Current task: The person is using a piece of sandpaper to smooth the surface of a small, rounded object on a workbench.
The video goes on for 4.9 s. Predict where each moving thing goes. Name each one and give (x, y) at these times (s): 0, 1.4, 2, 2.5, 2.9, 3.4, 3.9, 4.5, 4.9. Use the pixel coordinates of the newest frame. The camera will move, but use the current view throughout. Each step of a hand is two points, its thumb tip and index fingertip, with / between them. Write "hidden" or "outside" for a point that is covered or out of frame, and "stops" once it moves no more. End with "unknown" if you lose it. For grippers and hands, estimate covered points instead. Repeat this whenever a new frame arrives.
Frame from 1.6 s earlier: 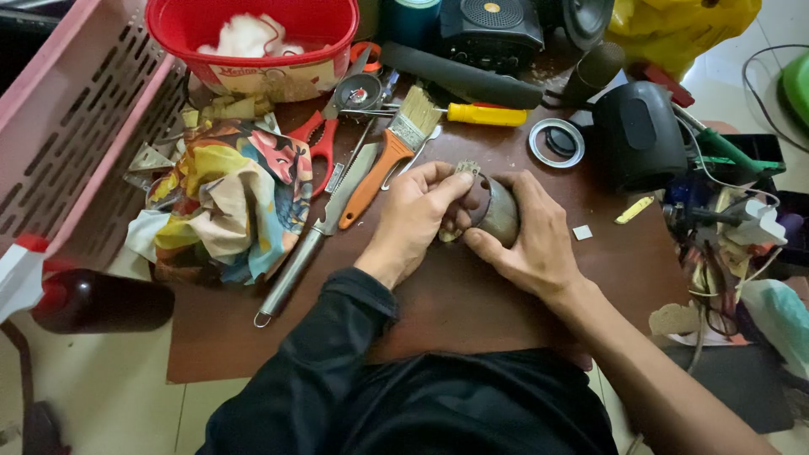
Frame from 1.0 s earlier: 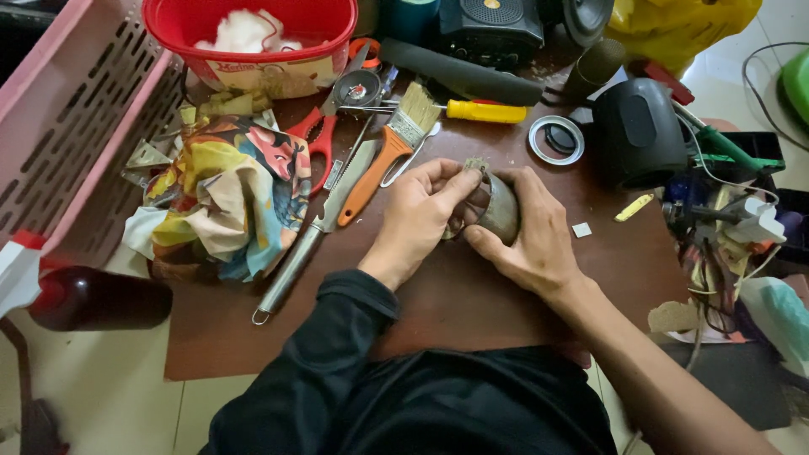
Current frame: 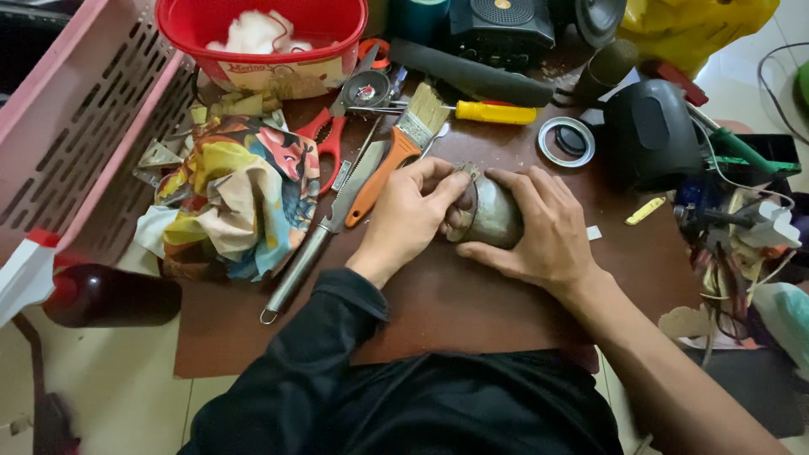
rounded gray metal casing: (488, 211) (481, 226) (484, 229) (483, 216) (483, 210) stops
small folded piece of sandpaper: (466, 172) (439, 196) (436, 188) (447, 182) (448, 195) (449, 191) (447, 197) stops
left hand: (469, 176)/(467, 182) (448, 198)/(444, 200) (449, 189)/(448, 191) (445, 186)/(451, 185) (454, 197)/(455, 199) (453, 192)/(449, 199) (455, 198)/(452, 203) (456, 199)/(452, 203) (453, 205)/(450, 209)
right hand: (459, 247)/(489, 171) (449, 255)/(473, 194) (451, 261)/(477, 194) (450, 251)/(477, 182) (453, 242)/(493, 187) stops

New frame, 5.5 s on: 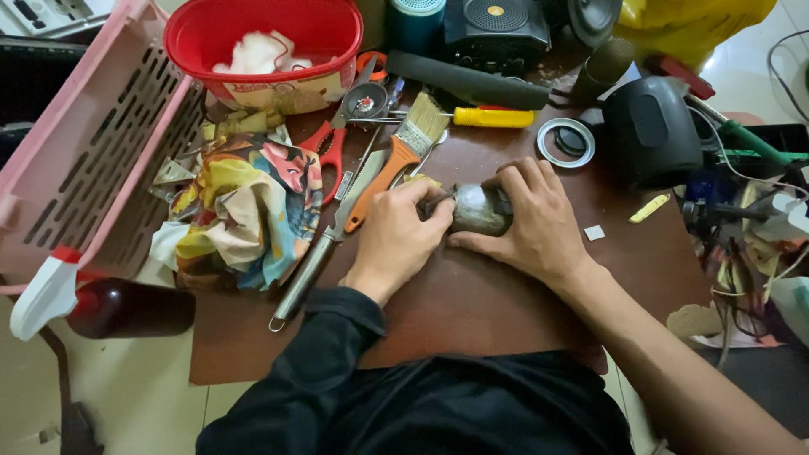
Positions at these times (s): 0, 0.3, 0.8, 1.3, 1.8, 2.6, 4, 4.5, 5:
rounded gray metal casing: (482, 210) (483, 208) (483, 207) (483, 207) (485, 206) (478, 190) (474, 204) stops
small folded piece of sandpaper: (442, 198) (444, 200) (444, 204) (444, 204) (446, 201) (442, 181) (439, 191) stops
left hand: (452, 201)/(447, 204) (452, 204)/(449, 208) (454, 209)/(449, 212) (452, 209)/(447, 212) (452, 203)/(448, 206) (444, 181)/(442, 181) (441, 194)/(441, 194) stops
right hand: (456, 239)/(491, 187) (457, 237)/(494, 185) (459, 238)/(494, 186) (458, 237)/(495, 186) (458, 235)/(495, 183) (459, 211)/(485, 168) (452, 229)/(475, 178) stops

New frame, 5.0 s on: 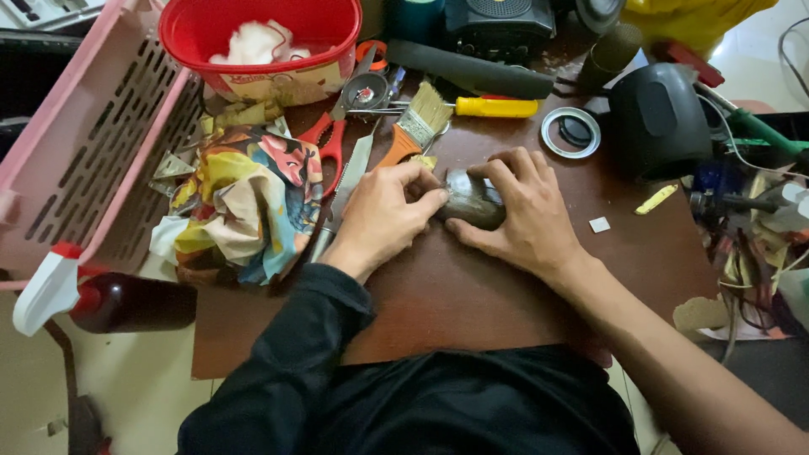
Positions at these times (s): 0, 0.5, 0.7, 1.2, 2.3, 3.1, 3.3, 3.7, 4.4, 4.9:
rounded gray metal casing: (473, 200) (468, 183) stops
small folded piece of sandpaper: (441, 191) (427, 162) (429, 162) (430, 160) (433, 169) (433, 164) (433, 170) (435, 164) stops
left hand: (439, 193)/(439, 190) (430, 168)/(426, 171) (433, 170)/(429, 172) (433, 167)/(428, 171) (438, 169)/(432, 176) (436, 164)/(431, 172) (437, 172)/(430, 178) (437, 164)/(434, 171) stops
right hand: (453, 225)/(473, 173) (444, 200)/(490, 170) (453, 205)/(486, 168) (454, 203)/(485, 166) (452, 203)/(487, 167) (451, 201)/(486, 165) (453, 203)/(486, 166) (450, 202)/(485, 166) (453, 204)/(483, 167) (458, 216)/(483, 166)

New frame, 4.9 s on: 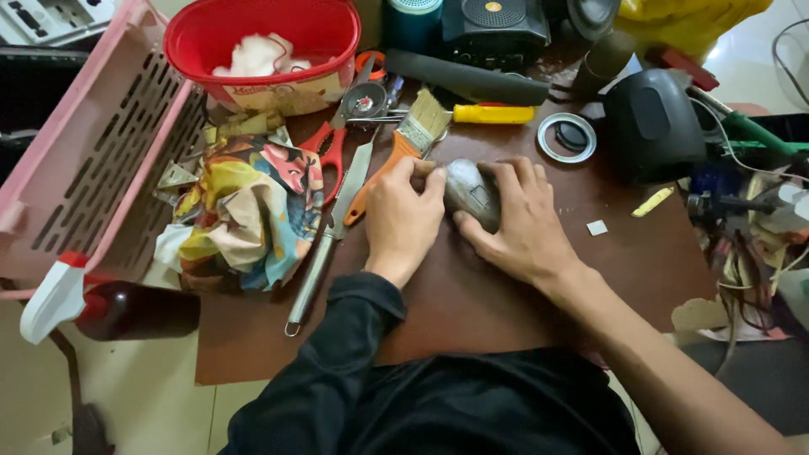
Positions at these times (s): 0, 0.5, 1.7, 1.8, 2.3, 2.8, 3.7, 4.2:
small folded piece of sandpaper: (435, 169) (442, 177) (455, 185) (451, 177) (449, 176) (459, 176) hidden hidden
left hand: (437, 172)/(433, 173) (448, 179)/(440, 183) (459, 191)/(455, 192) (454, 184)/(450, 188) (451, 182)/(447, 186) (464, 181)/(459, 184) (471, 189)/(472, 191) (477, 185)/(470, 186)
right hand: (457, 220)/(481, 171) (458, 224)/(480, 171) (454, 222)/(482, 169) (454, 222)/(481, 170) (455, 225)/(483, 171) (457, 222)/(484, 169) (460, 233)/(484, 167) (466, 227)/(497, 151)

